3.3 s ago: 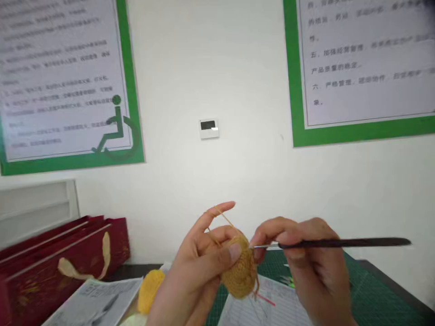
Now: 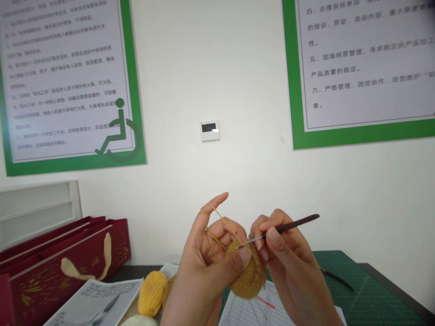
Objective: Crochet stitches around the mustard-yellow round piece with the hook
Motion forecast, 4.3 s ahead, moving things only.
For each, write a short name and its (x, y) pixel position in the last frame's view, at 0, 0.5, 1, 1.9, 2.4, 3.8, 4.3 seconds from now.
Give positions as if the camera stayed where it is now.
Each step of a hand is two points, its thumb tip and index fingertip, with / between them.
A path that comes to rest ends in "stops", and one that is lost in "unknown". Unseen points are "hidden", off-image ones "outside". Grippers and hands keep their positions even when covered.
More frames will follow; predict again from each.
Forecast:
mustard-yellow round crochet piece: (247, 272) (259, 297) (258, 304) (251, 293) (251, 301) (254, 261) (248, 258)
crochet hook with maroon handle: (277, 232) (277, 232) (286, 234) (285, 230) (304, 238) (283, 227) (293, 226)
left hand: (255, 247)/(224, 195) (270, 274)/(234, 194) (269, 292)/(246, 199) (267, 285)/(261, 216) (264, 300)/(264, 218) (252, 246)/(238, 210) (247, 242)/(234, 210)
right hand: (270, 228)/(268, 240) (275, 226)/(268, 240) (286, 230)/(277, 242) (281, 224)/(274, 239) (293, 240)/(284, 250) (269, 227)/(264, 231) (281, 227)/(276, 230)

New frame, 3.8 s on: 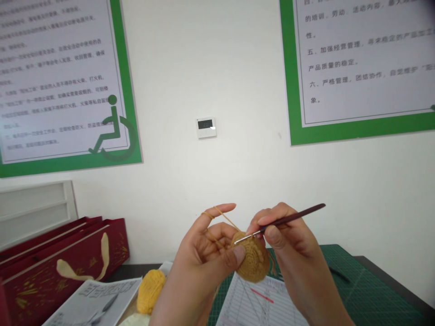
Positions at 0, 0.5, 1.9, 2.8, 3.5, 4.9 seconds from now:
mustard-yellow round crochet piece: (251, 258) (244, 256) (246, 254) (243, 252) (245, 252) (248, 258)
crochet hook with maroon handle: (280, 224) (291, 221) (324, 273) (293, 277) (293, 270) (276, 225)
left hand: (248, 244)/(234, 207) (243, 239)/(230, 207) (241, 238)/(231, 209) (234, 237)/(225, 207) (238, 241)/(226, 205) (248, 238)/(230, 195)
right hand: (266, 224)/(261, 228) (278, 224)/(273, 227) (278, 259)/(274, 258) (269, 265)/(273, 268) (270, 254)/(271, 260) (272, 220)/(264, 236)

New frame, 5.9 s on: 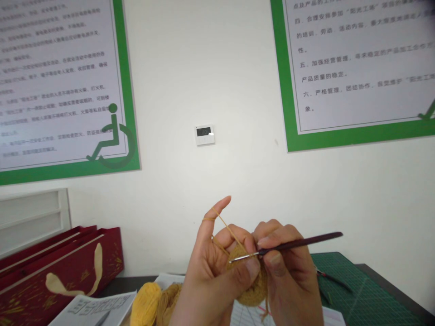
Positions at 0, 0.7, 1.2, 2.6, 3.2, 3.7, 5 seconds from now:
mustard-yellow round crochet piece: (249, 279) (246, 287) (248, 300) (245, 281) (245, 281) (245, 282) (247, 271)
crochet hook with maroon handle: (285, 246) (274, 239) (284, 236) (279, 230) (285, 229) (291, 228) (264, 237)
left hand: (261, 255)/(227, 199) (265, 276)/(224, 198) (268, 296)/(235, 201) (259, 259)/(244, 212) stops
right hand: (274, 252)/(267, 253) (276, 229)/(264, 246) (284, 232)/(273, 247) (272, 215)/(272, 241) (278, 218)/(275, 242) (280, 220)/(276, 244) (257, 219)/(256, 243)

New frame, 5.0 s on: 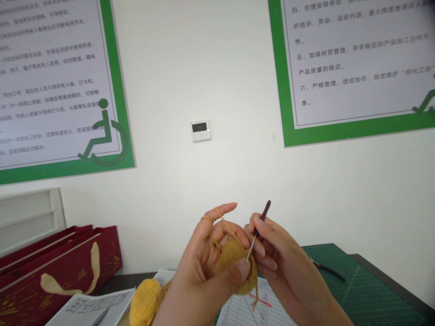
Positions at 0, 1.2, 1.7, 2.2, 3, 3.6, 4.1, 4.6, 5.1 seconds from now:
mustard-yellow round crochet piece: (240, 267) (246, 260) (244, 257) (245, 260) (245, 263) (244, 261) (245, 279) (248, 284) (250, 284)
crochet hook with maroon handle: (258, 232) (276, 231) (275, 232) (273, 230) (274, 233) (276, 237) (282, 251) (277, 233) (303, 258)
left hand: (252, 253)/(238, 205) (246, 249)/(220, 204) (246, 248)/(220, 204) (248, 252)/(218, 204) (247, 254)/(209, 197) (247, 250)/(208, 197) (243, 266)/(235, 207) (244, 275)/(228, 201) (245, 271)/(241, 212)
right hand: (251, 215)/(250, 238) (259, 233)/(255, 235) (260, 233)/(256, 235) (265, 229)/(259, 232) (257, 232)/(254, 238) (253, 237)/(253, 239) (266, 252)/(262, 253) (277, 226)/(268, 239) (274, 252)/(270, 251)

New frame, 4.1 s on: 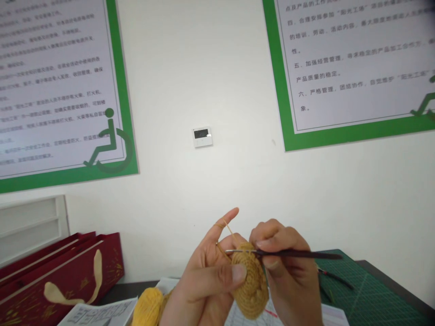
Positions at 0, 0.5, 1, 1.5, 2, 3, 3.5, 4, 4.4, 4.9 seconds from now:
mustard-yellow round crochet piece: (249, 282) (252, 287) (254, 286) (250, 290) (257, 287) (251, 272) (251, 271) (247, 277) stops
crochet hook with maroon handle: (283, 254) (279, 237) (304, 260) (286, 236) (306, 283) (278, 235) (280, 231) (290, 228) (305, 232) (320, 249)
left hand: (247, 269)/(238, 211) (247, 277)/(231, 205) (249, 273)/(244, 216) (246, 286)/(248, 216) (256, 281)/(251, 217) (257, 264)/(239, 210) (253, 258)/(240, 212) (247, 260)/(246, 220) (248, 264)/(245, 222) (247, 263)/(242, 221)
right hand: (269, 255)/(265, 256) (278, 229)/(270, 242) (276, 254)/(272, 253) (286, 226)/(279, 246) (281, 263)/(275, 263) (261, 236)/(259, 238) (269, 228)/(264, 234) (290, 227)/(278, 235) (300, 236)/(288, 242) (297, 251)/(291, 253)

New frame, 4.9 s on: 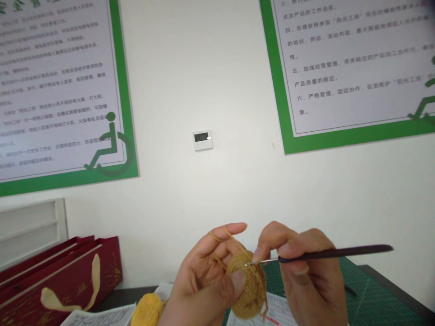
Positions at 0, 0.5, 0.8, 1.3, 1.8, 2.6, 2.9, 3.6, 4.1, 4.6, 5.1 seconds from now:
mustard-yellow round crochet piece: (246, 285) (246, 272) (247, 276) (248, 276) (243, 279) (251, 287) (250, 290) (263, 308) (262, 311) (248, 294) (244, 286)
crochet hook with maroon handle: (318, 254) (284, 283) (316, 249) (275, 240) (277, 243) (277, 239) (278, 243) (281, 243) (289, 242) (266, 238) (279, 240)
left hand: (246, 268)/(242, 226) (250, 257)/(235, 216) (245, 259)/(231, 210) (252, 262)/(248, 227) (251, 257)/(230, 215) (255, 264)/(231, 210) (254, 266)/(232, 212) (272, 300)/(252, 215) (272, 311)/(261, 230) (261, 278)/(251, 229) (253, 266)/(236, 220)
right hand: (296, 257)/(289, 258) (262, 270)/(266, 265) (298, 250)/(290, 252) (270, 228)/(271, 256) (268, 232)/(270, 255) (271, 235)/(266, 248) (272, 238)/(267, 249) (284, 236)/(274, 251) (289, 238)/(278, 254) (259, 227)/(261, 251) (259, 246)/(259, 247)

